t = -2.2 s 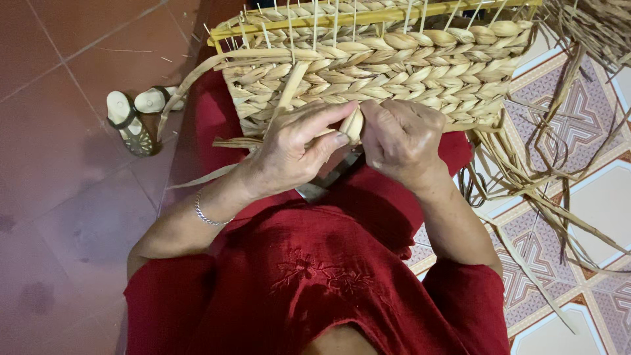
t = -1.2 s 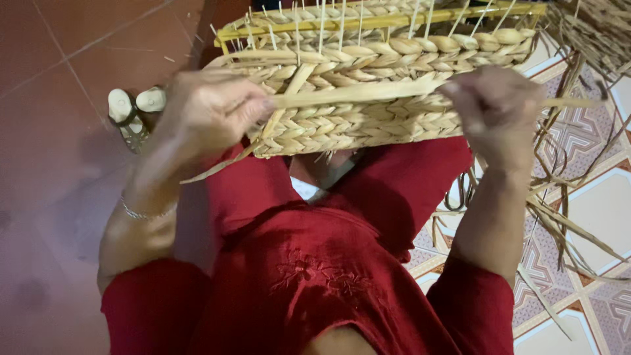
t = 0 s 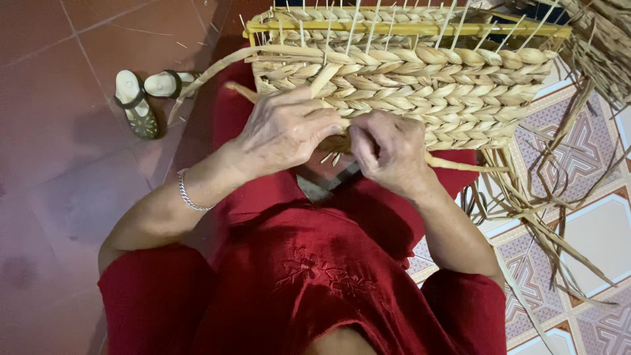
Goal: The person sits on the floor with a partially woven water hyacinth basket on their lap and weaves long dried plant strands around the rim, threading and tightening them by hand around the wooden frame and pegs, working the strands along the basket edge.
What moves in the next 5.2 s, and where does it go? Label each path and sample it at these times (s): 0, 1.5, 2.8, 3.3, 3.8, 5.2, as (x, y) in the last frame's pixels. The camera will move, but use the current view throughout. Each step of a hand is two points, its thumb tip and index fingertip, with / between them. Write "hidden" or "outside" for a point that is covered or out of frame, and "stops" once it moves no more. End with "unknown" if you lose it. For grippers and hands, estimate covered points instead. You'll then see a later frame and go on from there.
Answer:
woven water hyacinth basket: (399, 81) (399, 81) (399, 81) (399, 81) (389, 65) (385, 60)
long dried water hyacinth strand: (345, 125) (306, 103) (215, 104) (133, 82) hidden (228, 78)
left hand: (331, 125)/(334, 118) (256, 36)/(272, 12) unknown
right hand: (362, 127)/(361, 126) (307, 113)/(301, 107) (289, 181)/(293, 188) (340, 130)/(340, 112) (325, 41)/(323, 27) (311, 28)/(307, 24)

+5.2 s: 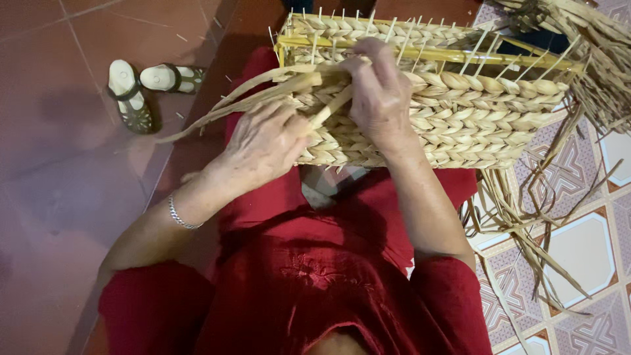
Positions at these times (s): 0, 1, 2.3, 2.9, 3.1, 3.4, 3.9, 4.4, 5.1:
woven water hyacinth basket: (424, 99) (426, 90) (419, 93) (417, 89) (419, 88) (419, 90) (419, 88) (416, 85) (414, 114)
long dried water hyacinth strand: (261, 99) (192, 81) (219, 98) (211, 57) (215, 70) (230, 85) (197, 110) (218, 76) (230, 84)
left hand: (305, 134)/(299, 121) (328, 65)/(319, 71) (281, 113)/(263, 97) (291, 89)/(289, 74) (312, 75)/(309, 53) (309, 62)/(310, 55) (283, 72)/(281, 55) (255, 64)/(254, 63) (238, 125)/(227, 104)
right hand: (352, 60)/(351, 57) (359, 67)/(357, 56) (340, 51)/(344, 47) (336, 74)/(329, 62) (339, 67)/(338, 58) (339, 57)/(333, 50) (325, 62)/(315, 61) (322, 54)/(328, 57) (301, 107)/(290, 71)

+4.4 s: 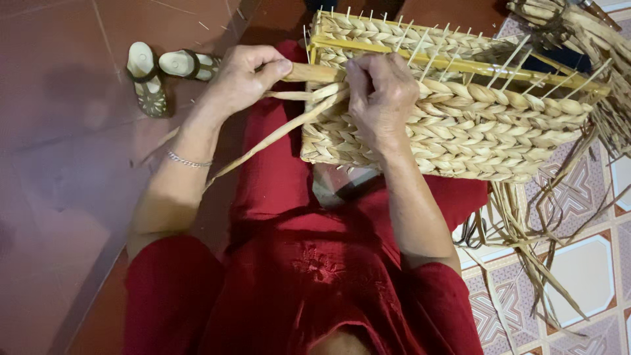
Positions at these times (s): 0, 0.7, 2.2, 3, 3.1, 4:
woven water hyacinth basket: (446, 103) (439, 128) (424, 88) (427, 85) (431, 89) (432, 93)
long dried water hyacinth strand: (251, 77) (265, 86) (222, 85) stops
left hand: (285, 67)/(284, 66) (265, 125)/(257, 104) (292, 82)/(306, 53) (300, 43)/(300, 42) (288, 34)/(286, 34) unknown
right hand: (354, 64)/(360, 67) (329, 113)/(324, 78) (323, 81)/(323, 66) (356, 72)/(361, 67) (361, 79)/(373, 70) (342, 70)/(335, 57)

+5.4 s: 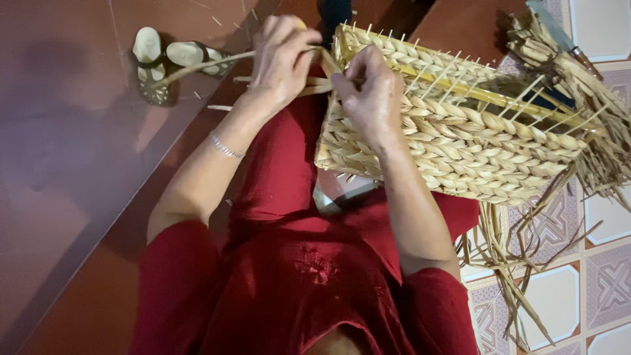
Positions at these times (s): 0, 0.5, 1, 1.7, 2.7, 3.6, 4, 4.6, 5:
woven water hyacinth basket: (452, 120) (445, 99) (373, 48) (347, 97) (357, 86) (365, 83) (359, 74) stops
long dried water hyacinth strand: (251, 54) (313, 9) (312, 47) (311, 84) (338, 118) (299, 105) (303, 91) (332, 92) (358, 89)
left hand: (310, 47)/(311, 36) (272, 103)/(274, 91) (278, 81)/(265, 16) (284, 110)/(268, 65) (416, 83)/(421, 79) (364, 74)/(366, 62) (367, 50)/(374, 46) (405, 47)/(407, 36) (422, 69)/(415, 75)
right hand: (343, 76)/(354, 76) (437, 11)/(462, 15) unknown

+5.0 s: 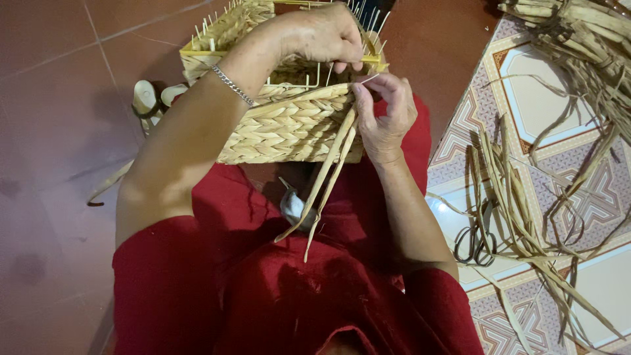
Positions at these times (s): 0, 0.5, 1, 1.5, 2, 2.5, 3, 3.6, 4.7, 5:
long dried water hyacinth strand: (256, 108) (230, 122) (187, 118) (208, 142) (187, 151) (202, 142) (208, 149) (197, 149) (198, 154) (196, 154)
left hand: (357, 58)/(354, 66) (352, 59)/(353, 43) (283, 112)/(273, 110) (329, 172)/(322, 122) (260, 102)/(264, 90) (316, 103)/(319, 92) (329, 102)/(327, 96) (297, 73)/(312, 39) (300, 98)/(296, 96) (277, 84)/(279, 84)
right hand: (357, 83)/(374, 79) (360, 82)/(374, 74) (358, 72)/(367, 70) (348, 68)/(345, 70) (337, 109)/(332, 90) (346, 89)/(354, 77) (348, 76)/(354, 70) (349, 72)/(346, 66) (336, 70)/(342, 75) (337, 65)/(343, 69)

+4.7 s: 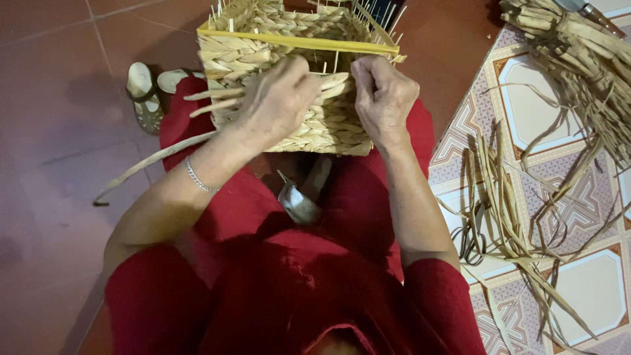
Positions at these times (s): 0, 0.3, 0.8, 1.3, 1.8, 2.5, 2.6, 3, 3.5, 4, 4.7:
woven water hyacinth basket: (296, 77) (296, 76) (299, 79) (299, 78) (293, 66) (295, 63) (297, 58) (301, 51) (300, 50) (299, 56) (297, 70)
long dried water hyacinth strand: (212, 135) (210, 136) (215, 137) (233, 45) (341, 75) (344, 57) (349, 49) (339, 44) (292, 7) (326, 48) (300, 52)
left hand: (316, 87)/(312, 86) (294, 72)/(295, 72) (280, 117)/(282, 103) (150, 25)/(153, 17) (330, 95)/(340, 82) (329, 47)/(352, 43) (331, 56)/(353, 54) (310, 27)/(311, 23) (313, 44)/(312, 39) (317, 52)/(318, 51) (294, 46)/(294, 50)
right hand: (356, 62)/(361, 67) (356, 57)/(362, 61) (356, 75)/(347, 63) (335, 101)/(346, 93) (336, 95)/(353, 95) (319, 89)/(344, 90) (319, 83)/(344, 85) (359, 78)/(368, 70) (353, 60)/(355, 38) (352, 74)/(344, 54) (385, 100)/(385, 90)

